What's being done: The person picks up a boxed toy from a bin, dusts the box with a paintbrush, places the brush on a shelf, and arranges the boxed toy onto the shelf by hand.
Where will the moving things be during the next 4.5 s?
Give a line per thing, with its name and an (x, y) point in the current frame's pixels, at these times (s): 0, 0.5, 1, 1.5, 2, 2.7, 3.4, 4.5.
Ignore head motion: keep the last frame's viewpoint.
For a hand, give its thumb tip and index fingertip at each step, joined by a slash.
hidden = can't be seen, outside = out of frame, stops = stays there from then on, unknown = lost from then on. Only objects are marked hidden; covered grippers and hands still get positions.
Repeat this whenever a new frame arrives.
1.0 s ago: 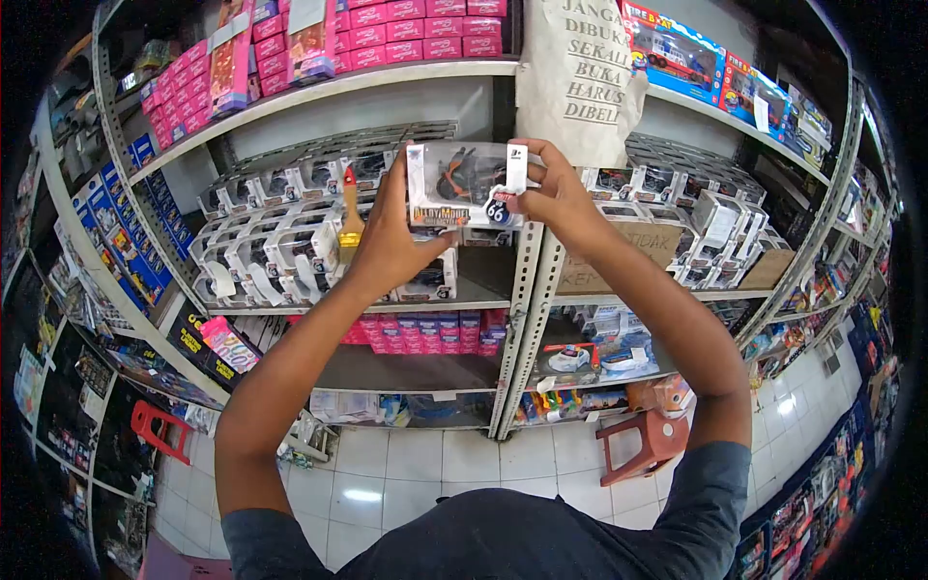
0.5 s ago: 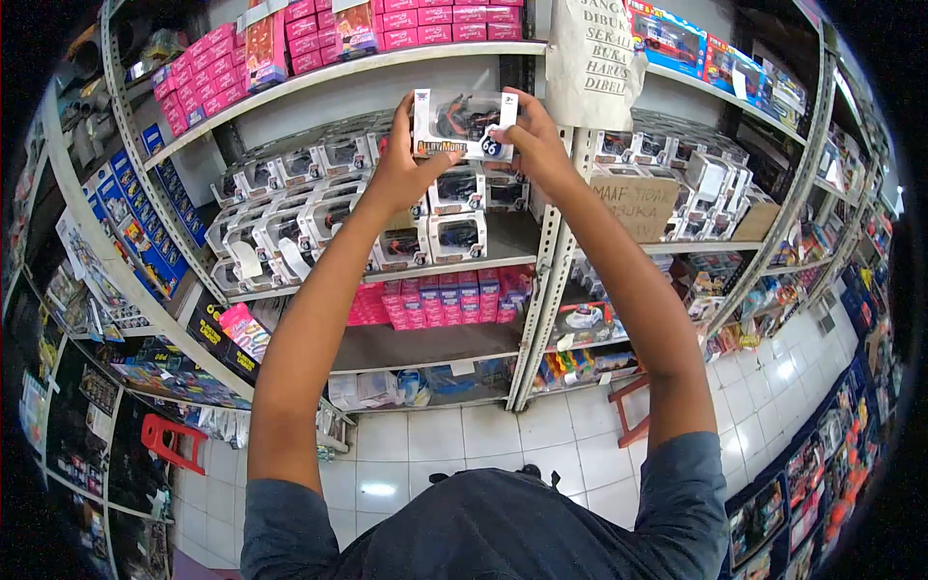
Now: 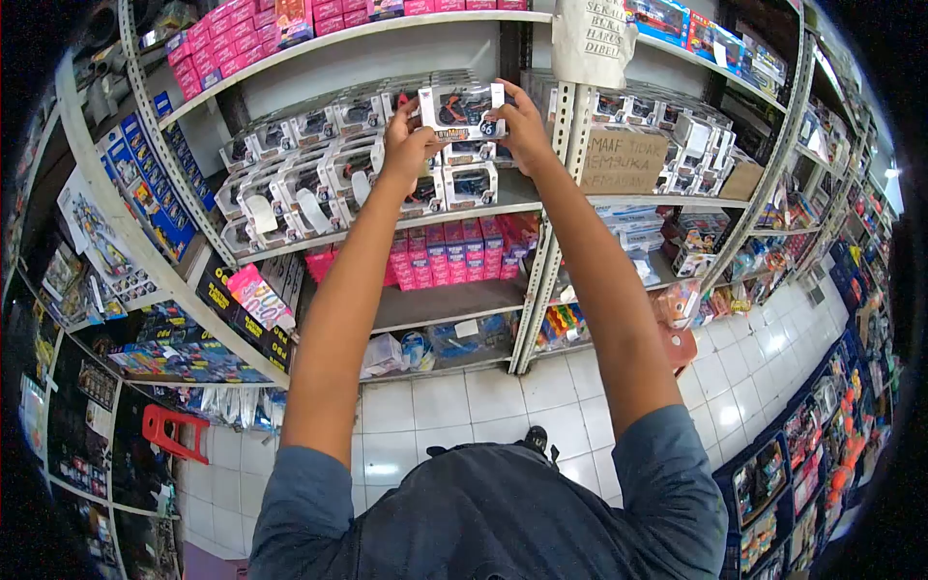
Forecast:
white boxed toy motorcycle: (461, 113) (458, 163) (464, 195) (507, 198) (541, 211) (564, 242) (575, 242) (621, 235)
left hand: (431, 134)/(425, 104) (422, 175)/(427, 164) (436, 195)/(448, 192) (457, 205)/(472, 198) (518, 220)/(522, 213) (547, 249)/(549, 242) (559, 252)/(551, 246) (593, 251)/(578, 228)
right hand: (494, 112)/(496, 86) (495, 158)/(493, 136) (500, 188)/(498, 172) (538, 199)/(537, 181) (571, 207)/(570, 190) (579, 250)/(586, 225) (585, 262)/(601, 223) (655, 239)/(606, 224)

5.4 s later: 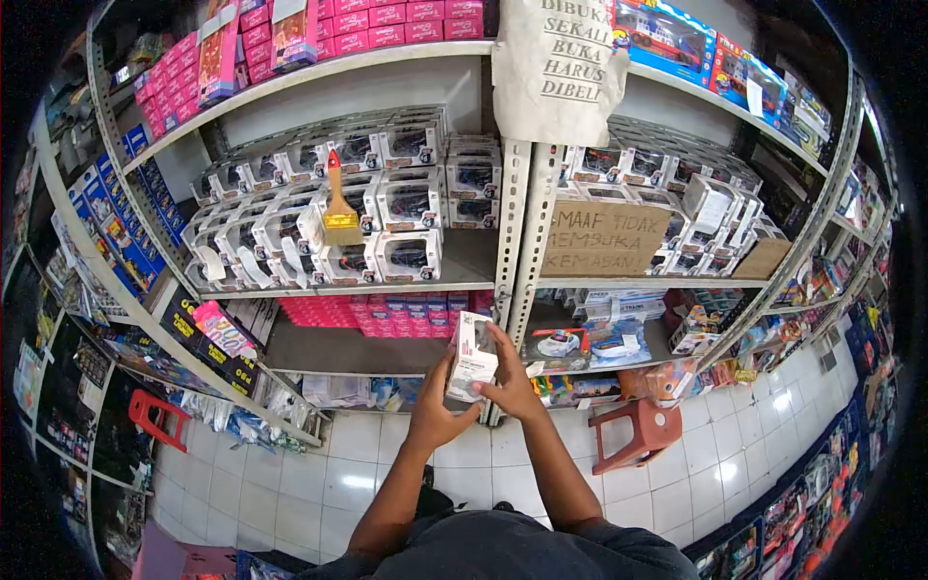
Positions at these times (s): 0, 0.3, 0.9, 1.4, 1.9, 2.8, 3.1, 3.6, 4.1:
white boxed toy motorcycle: (473, 358) (449, 311) (441, 225) (455, 203) (454, 207) (449, 231) (450, 242) (459, 232) (463, 219)
left hand: (481, 403)/(451, 350) (451, 360)/(430, 315) (440, 303)/(417, 265) (414, 291)/(400, 254) (407, 288)/(401, 254) (408, 247)/(407, 207) (407, 248)/(406, 210) stops
right hand: (473, 387)/(491, 324) (450, 356)/(470, 288) (436, 271)/(445, 217) (445, 237)/(448, 198) (437, 236)/(451, 196) (432, 241)/(468, 222) (435, 252)/(463, 235) (448, 267)/(460, 237) (461, 248)/(471, 213)

